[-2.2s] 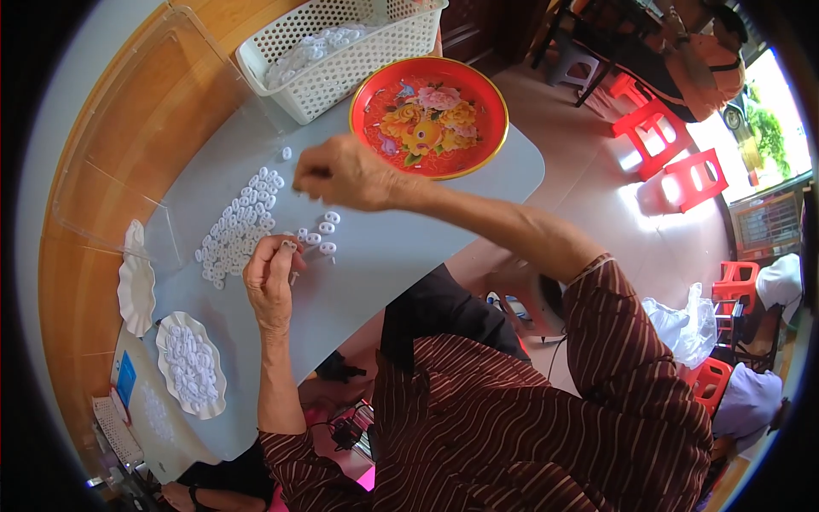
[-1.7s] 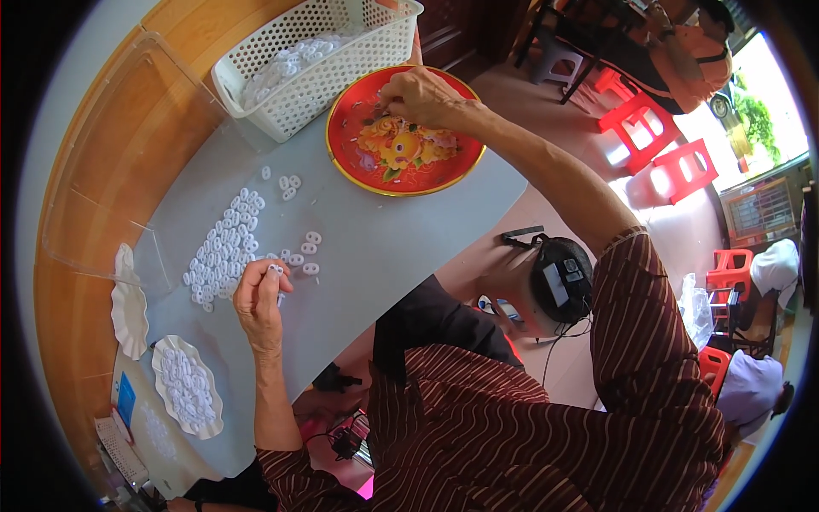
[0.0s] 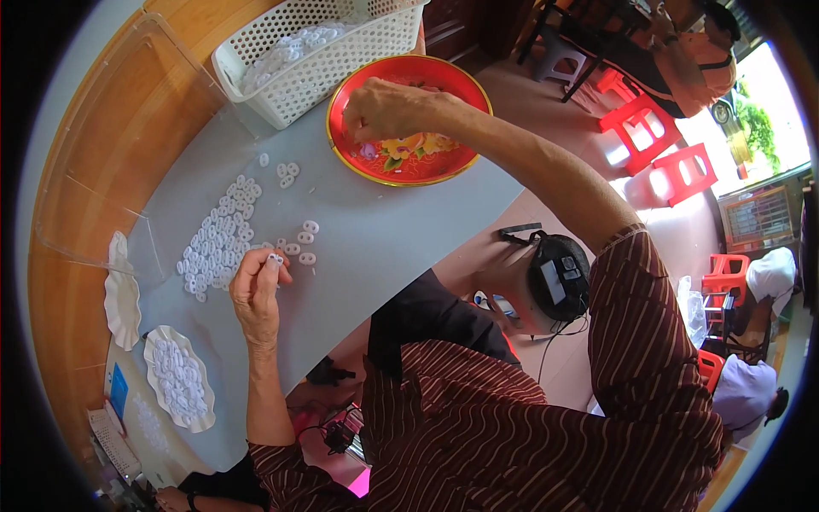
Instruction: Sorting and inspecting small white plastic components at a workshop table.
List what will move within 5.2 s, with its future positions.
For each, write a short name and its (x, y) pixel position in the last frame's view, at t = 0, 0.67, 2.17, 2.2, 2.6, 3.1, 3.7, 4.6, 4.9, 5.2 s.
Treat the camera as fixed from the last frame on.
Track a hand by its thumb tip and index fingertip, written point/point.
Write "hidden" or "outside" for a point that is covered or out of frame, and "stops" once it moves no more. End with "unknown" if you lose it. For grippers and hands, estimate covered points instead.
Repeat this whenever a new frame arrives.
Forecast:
white two-hole plastic base: (275, 259) (277, 257) (279, 253) (279, 254) (283, 250) (284, 253) (291, 258) (307, 237) (293, 248) (291, 247)
left hand: (271, 262)/(279, 261) (273, 260)/(281, 258) (277, 255)/(284, 253) (277, 255)/(284, 253) (279, 255)/(287, 251) (282, 255)/(290, 251) (293, 258)/(297, 253) (300, 253)/(306, 250) (291, 256)/(295, 254) (284, 252)/(296, 250)
right hand: (361, 134)/(360, 134) (359, 134)/(359, 133) (287, 239)/(282, 224) (288, 239)/(283, 224) (291, 237)/(287, 221) (291, 242)/(283, 223) (289, 245)/(294, 244) (307, 232)/(308, 236) (300, 242)/(301, 242) (297, 241)/(298, 241)

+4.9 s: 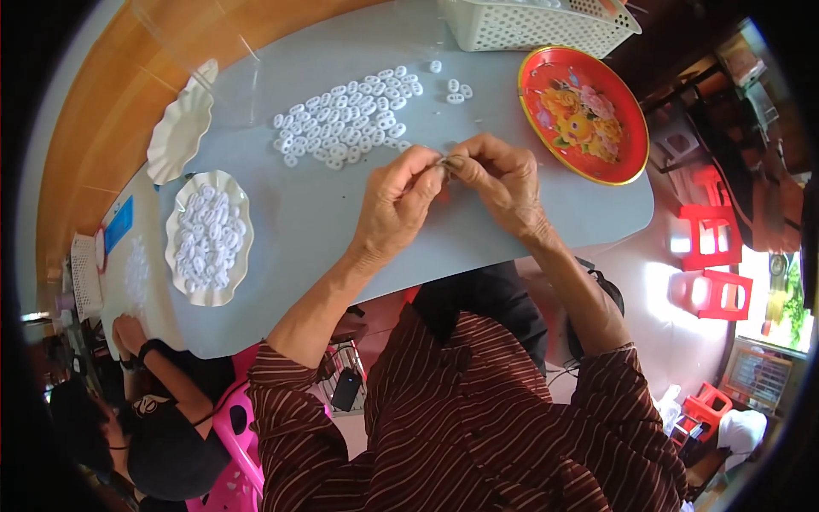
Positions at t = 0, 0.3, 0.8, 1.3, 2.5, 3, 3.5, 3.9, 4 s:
white two-hole plastic base: (442, 163) (440, 160) (478, 159) (456, 195) (485, 161) (488, 154) hidden hidden hidden
left hand: (439, 168)/(439, 170) (435, 161)/(441, 166) (394, 138)/(397, 133) (402, 144)/(412, 134) (475, 161)/(475, 156) (470, 154)/(473, 141) (459, 153)/(460, 136) (457, 151)/(465, 142) (464, 158)/(467, 152)
right hand: (454, 161)/(449, 161) (451, 158)/(446, 159) (483, 162)/(477, 158) (464, 202)/(461, 191) (496, 159)/(488, 162) (505, 155)/(491, 155) (490, 166)/(485, 160) (498, 159)/(491, 157) (498, 159)/(489, 156)

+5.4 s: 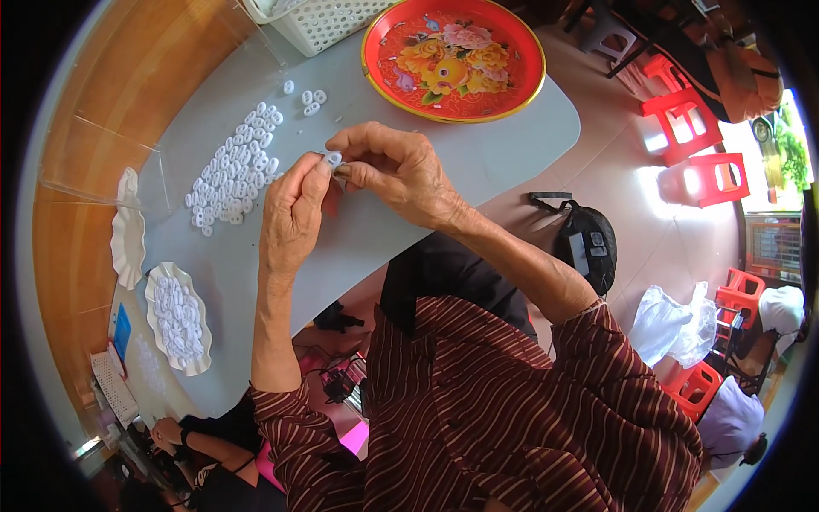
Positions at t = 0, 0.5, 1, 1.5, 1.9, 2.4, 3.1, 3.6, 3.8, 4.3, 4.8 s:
white oval plastic cap: (333, 159) (330, 167) (335, 174) (338, 178) (334, 184) hidden hidden hidden hidden hidden hidden
left hand: (323, 163)/(325, 176) (316, 168)/(317, 181) (320, 174)/(318, 191) (322, 177)/(316, 195) (326, 179)/(332, 190) (345, 196)/(351, 204) (316, 229)/(338, 245) (282, 204)/(313, 215) (289, 194)/(315, 202) (317, 192)/(330, 190) (322, 187)/(333, 196)
right hand: (348, 169)/(333, 151) (338, 194)/(329, 161) (337, 200)/(333, 166) (335, 202)/(339, 173) (336, 201)/(344, 175) (324, 51)/(332, 45) (305, 168)/(306, 162) (299, 185)/(300, 178) (309, 191)/(310, 185) (335, 183)/(332, 178) (402, 67)/(401, 66)

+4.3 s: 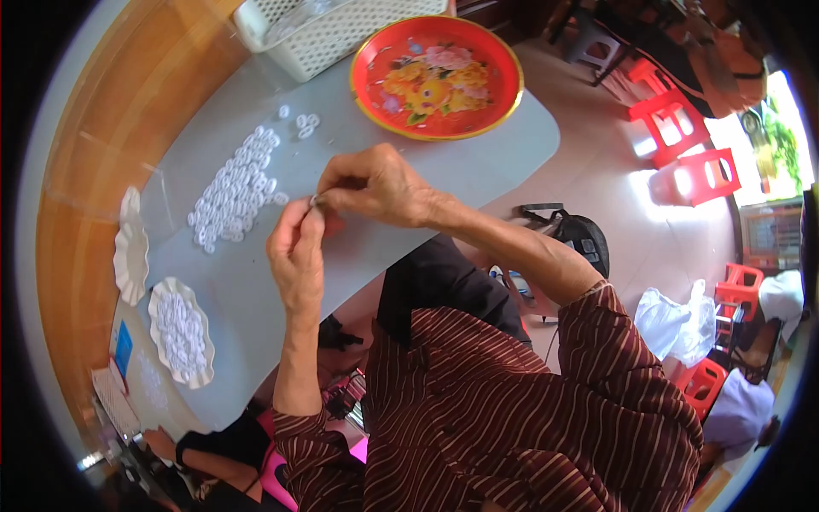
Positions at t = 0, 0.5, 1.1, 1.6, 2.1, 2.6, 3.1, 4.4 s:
white two-hole plastic base: (315, 202) (328, 196) (334, 201) (316, 198) (330, 199) (334, 203) (336, 204) (358, 176)
left hand: (316, 208)/(328, 206) (321, 204)/(331, 212) (328, 205)/(338, 209) (313, 200)/(324, 208) (325, 200)/(334, 211) (331, 204)/(335, 218) (333, 204)/(344, 218) (279, 210)/(275, 168)
right hand: (332, 199)/(329, 195) (393, 89)/(392, 89) (382, 87)/(379, 85) (345, 181)/(341, 178) (338, 186)/(332, 172) (337, 193)/(333, 173) (339, 194)/(336, 183) (353, 183)/(358, 183)

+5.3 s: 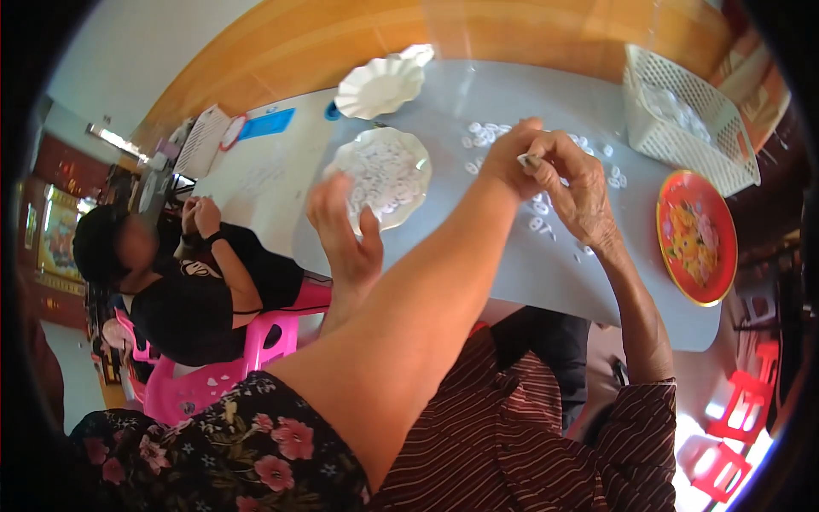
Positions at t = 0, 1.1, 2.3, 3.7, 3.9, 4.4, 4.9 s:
white two-hole plastic base: (526, 160) hidden (563, 241) (585, 254) (590, 248) (594, 228) (585, 234)
white oval plastic piece: hidden hidden hidden hidden (549, 202) (576, 235) (570, 216)
left hand: (548, 158)/(544, 154) (237, 165)/(235, 163) (560, 243)/(558, 258) (521, 202)/(533, 190) (541, 207)/(544, 200) (574, 237)/(572, 240) (561, 212)/(570, 222)
right hand: (530, 165)/(538, 161) (554, 158)/(552, 160) (578, 238)/(569, 238) (588, 262)/(586, 257) (594, 255)/(590, 251) (597, 232)/(590, 231) (589, 240)/(590, 235)

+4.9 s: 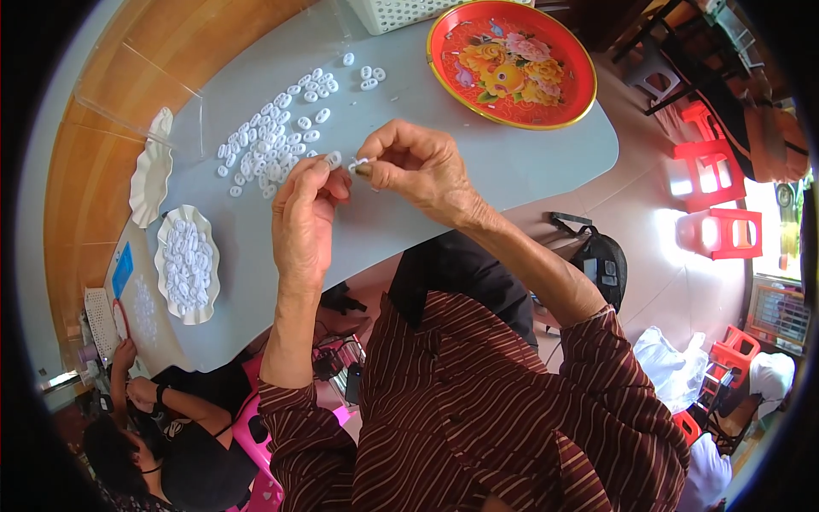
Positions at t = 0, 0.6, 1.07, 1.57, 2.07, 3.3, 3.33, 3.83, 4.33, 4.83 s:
white two-hole plastic base: (358, 165) (354, 172) (353, 170) (379, 168) (380, 176) (360, 172) (360, 172) (356, 167) (358, 156) (361, 156)
white oval plastic piece: (333, 160) (337, 156) (336, 160) (199, 242) hidden hidden hidden hidden hidden hidden
white oval plastic cap: hidden hidden hidden hidden (255, 219) (352, 161) (353, 161) (349, 160) (351, 145) (354, 145)
left hand: (319, 165)/(339, 165) (328, 165)/(341, 164) (327, 164)/(336, 165) (196, 252)/(204, 244) (248, 230)/(261, 220) (342, 163)/(352, 171) (342, 163)/(351, 171) (341, 163)/(338, 171) (343, 149)/(359, 156) (343, 146)/(354, 151)
right hand: (367, 166)/(366, 159) (361, 177)/(359, 156) (360, 178)/(359, 154) (384, 174)/(380, 147) (384, 185)/(380, 170) (370, 172)/(372, 160) (370, 172)/(372, 161) (370, 170)/(371, 160) (369, 163)/(371, 153) (373, 161)/(375, 148)

